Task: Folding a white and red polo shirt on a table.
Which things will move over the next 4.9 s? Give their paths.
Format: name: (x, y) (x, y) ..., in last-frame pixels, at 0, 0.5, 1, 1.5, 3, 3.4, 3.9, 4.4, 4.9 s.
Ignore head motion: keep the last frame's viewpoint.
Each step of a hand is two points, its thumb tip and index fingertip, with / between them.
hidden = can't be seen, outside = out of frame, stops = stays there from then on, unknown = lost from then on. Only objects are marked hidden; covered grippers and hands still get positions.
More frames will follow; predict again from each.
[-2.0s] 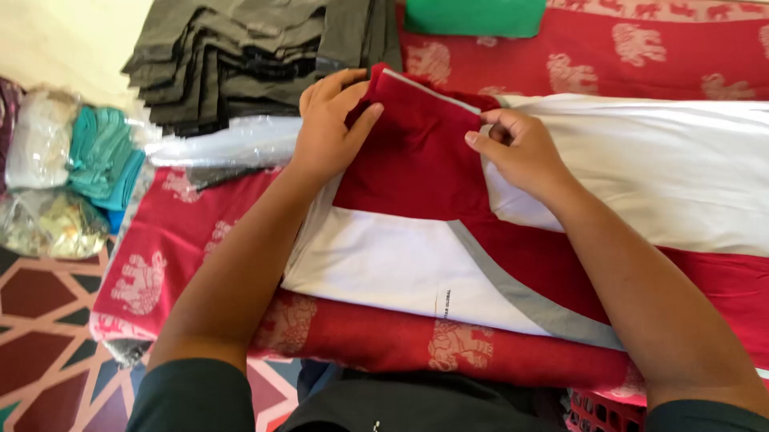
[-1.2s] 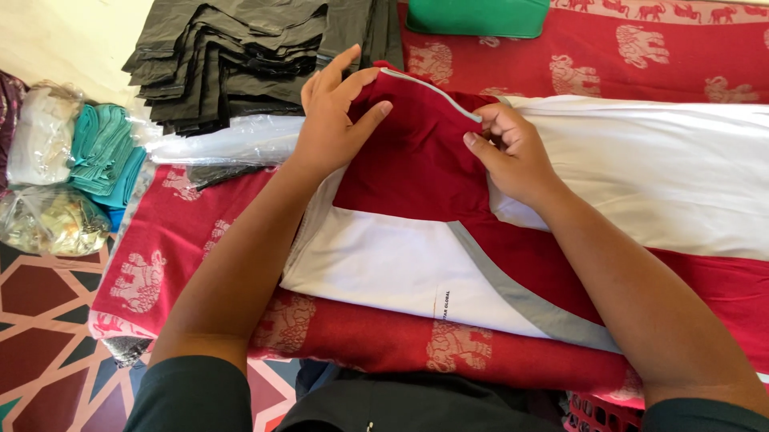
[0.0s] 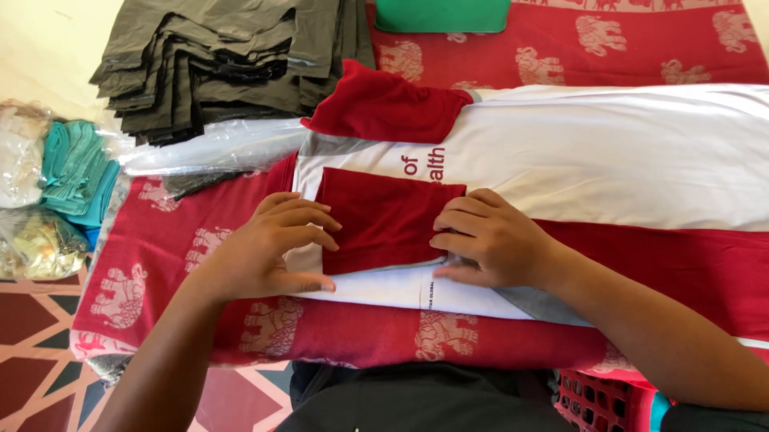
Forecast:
white and red polo shirt: (523, 204) (528, 208) (523, 210) (529, 212) (529, 222) (527, 217) (526, 219) stops
left hand: (338, 291)/(330, 251) (397, 230)/(407, 187) (386, 218)/(371, 162) (366, 198)/(354, 151) (404, 146)/(404, 102) (430, 73)/(378, 44) (495, 115)/(497, 106) (511, 136)/(503, 93) (504, 131)/(507, 88)
right hand: (432, 269)/(435, 244) (425, 272)/(420, 198) (496, 190)/(502, 142) (564, 150)/(614, 109) (680, 130)/(717, 100) (682, 130)/(718, 101) (654, 136)/(677, 114) (506, 170)/(523, 131) (667, 128)/(699, 96)

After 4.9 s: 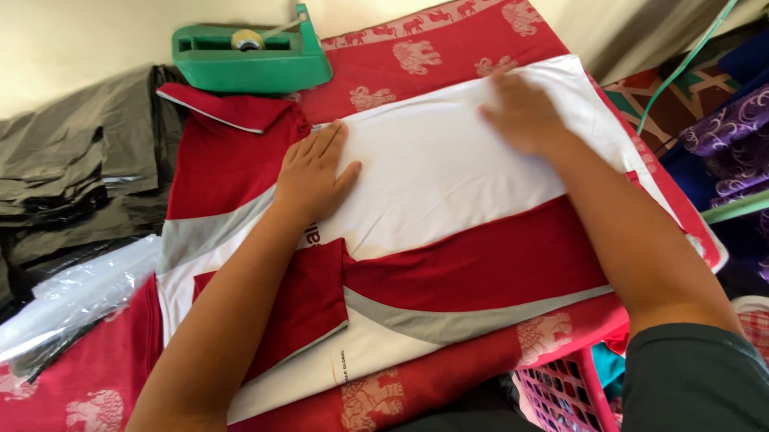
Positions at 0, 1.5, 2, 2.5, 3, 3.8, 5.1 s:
white and red polo shirt: (415, 234) (424, 210) (424, 209) (427, 215) (421, 218) (421, 213) (416, 210)
left hand: (355, 166)/(340, 126) (446, 135)/(444, 101) (442, 130)/(435, 91) (420, 120)/(410, 98) (391, 104)/(384, 93) (382, 96)/(375, 93) (395, 110)/(396, 98)
right hand: (486, 110)/(497, 75) (575, 46)/(580, 47) (588, 11)/(594, 16) (450, 107)/(451, 111) (480, 77)/(481, 65) (544, 51)/(571, 56) (403, 126)/(410, 89)

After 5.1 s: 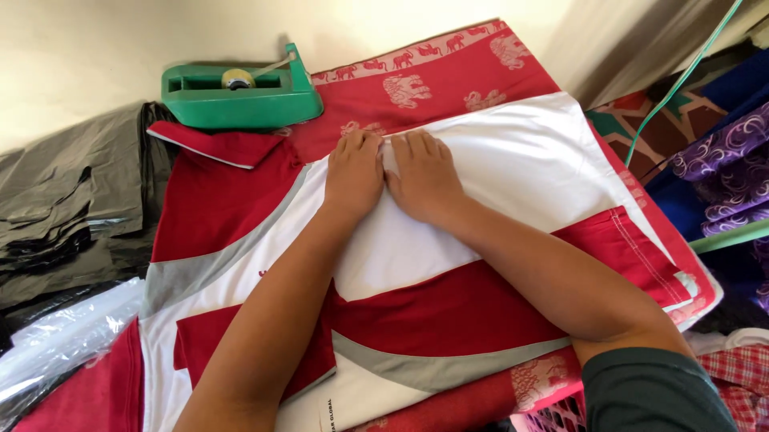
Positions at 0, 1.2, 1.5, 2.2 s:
white and red polo shirt: (402, 258) (389, 257) (381, 254) (388, 250)
left hand: (381, 158)/(382, 146) (168, 191)/(156, 196) (165, 192)/(154, 197) (170, 188)/(160, 194)
right hand: (389, 175)/(394, 139) (418, 138)/(403, 137) (414, 145)/(406, 134) (490, 106)/(497, 100)

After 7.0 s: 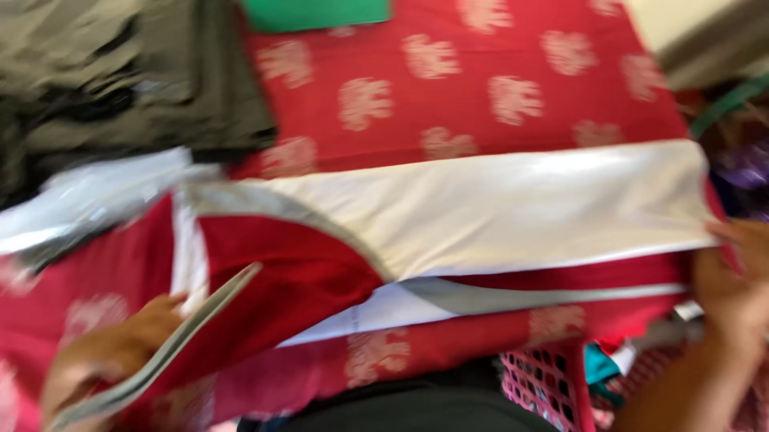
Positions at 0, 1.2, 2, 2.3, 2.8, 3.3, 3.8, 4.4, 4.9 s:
white and red polo shirt: (433, 246) (467, 252) (454, 250) (459, 248) (461, 247) (460, 242) (449, 244) (467, 253) (449, 251)
left hand: (113, 386)/(136, 390) (215, 240)/(180, 205) (384, 248)/(366, 189) (382, 249)/(364, 190) (289, 259)/(267, 215) (225, 262)/(190, 260) (164, 244)/(161, 260) (214, 211)/(192, 243) (207, 199)/(201, 204)
right hand: (705, 243)/(708, 229) outside/(766, 229) (538, 204)/(563, 156) (627, 192)/(663, 157) (692, 225)/(723, 214) (747, 244)/(750, 257) (765, 254)/outside (705, 184)/(717, 175) (683, 162)/(698, 175)

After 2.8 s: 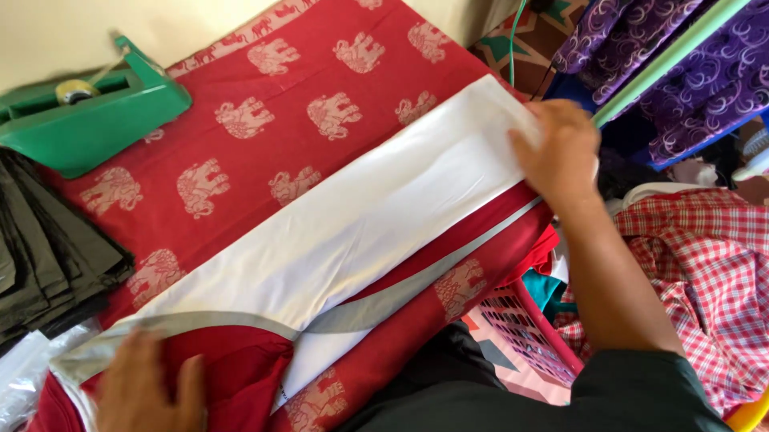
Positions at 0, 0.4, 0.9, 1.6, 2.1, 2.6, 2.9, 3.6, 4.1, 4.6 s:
white and red polo shirt: (342, 258) (343, 253) (341, 257) (348, 260) (346, 262) (345, 257) (314, 268) (330, 256) (331, 252) (332, 258)
left hand: (195, 361)/(148, 335) (141, 399)/(105, 418) (80, 416)/(89, 431) (93, 362)/(93, 403) (70, 358)/(73, 364) (94, 339)/(69, 328) (199, 318)/(146, 293) (199, 326)/(134, 295) (190, 327)/(131, 295) (203, 358)/(170, 306)
right hand: (514, 132)/(528, 111) (557, 125)/(567, 133) (571, 127)/(576, 117) (493, 99)/(499, 87) (496, 80)/(514, 84) (464, 72)/(465, 78) (345, 158)/(327, 136) (299, 258)/(285, 195) (451, 124)/(464, 79) (422, 183)/(432, 124)

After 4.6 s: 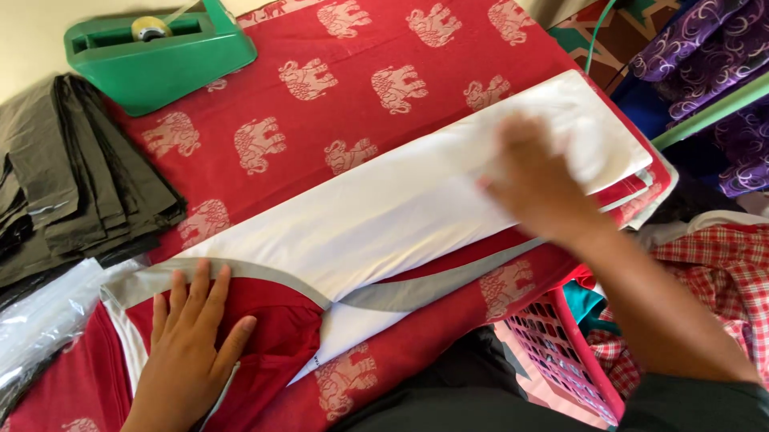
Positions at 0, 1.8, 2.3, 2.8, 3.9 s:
white and red polo shirt: (379, 246) (338, 261) (294, 258) (344, 225) (327, 251)
left hand: (247, 323)/(221, 269) (110, 301)/(106, 303) (37, 307)/(32, 307) (61, 329)/(41, 319) (114, 361)/(125, 320)

